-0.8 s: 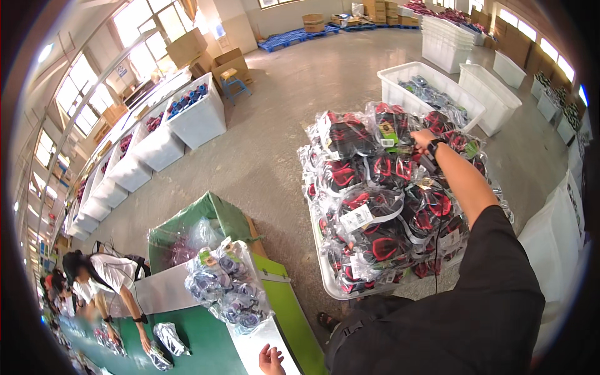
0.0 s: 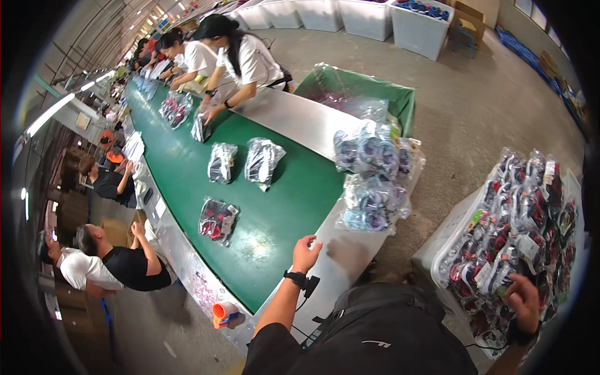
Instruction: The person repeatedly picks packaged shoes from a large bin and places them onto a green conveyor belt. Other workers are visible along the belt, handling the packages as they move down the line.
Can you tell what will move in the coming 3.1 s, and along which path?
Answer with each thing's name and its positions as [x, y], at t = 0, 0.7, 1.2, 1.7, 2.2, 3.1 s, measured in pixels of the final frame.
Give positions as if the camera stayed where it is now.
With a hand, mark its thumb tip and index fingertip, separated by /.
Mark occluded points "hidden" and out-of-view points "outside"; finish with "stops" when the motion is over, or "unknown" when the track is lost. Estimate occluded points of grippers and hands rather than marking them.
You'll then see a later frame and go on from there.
bagged pair of black and red shoes: [218, 221] [217, 218] [227, 214] [246, 210] [371, 234] hidden
left hand: [321, 243]/[314, 238] [226, 239]/[214, 239] [234, 234]/[220, 245] [248, 223]/[255, 225] [316, 230]/[325, 219] [485, 256]/[489, 241]
right hand: [513, 299]/[513, 278] [455, 274]/[453, 270] [449, 285]/[449, 282] [440, 288]/[440, 284] [441, 277]/[442, 264] [558, 305]/[552, 303]

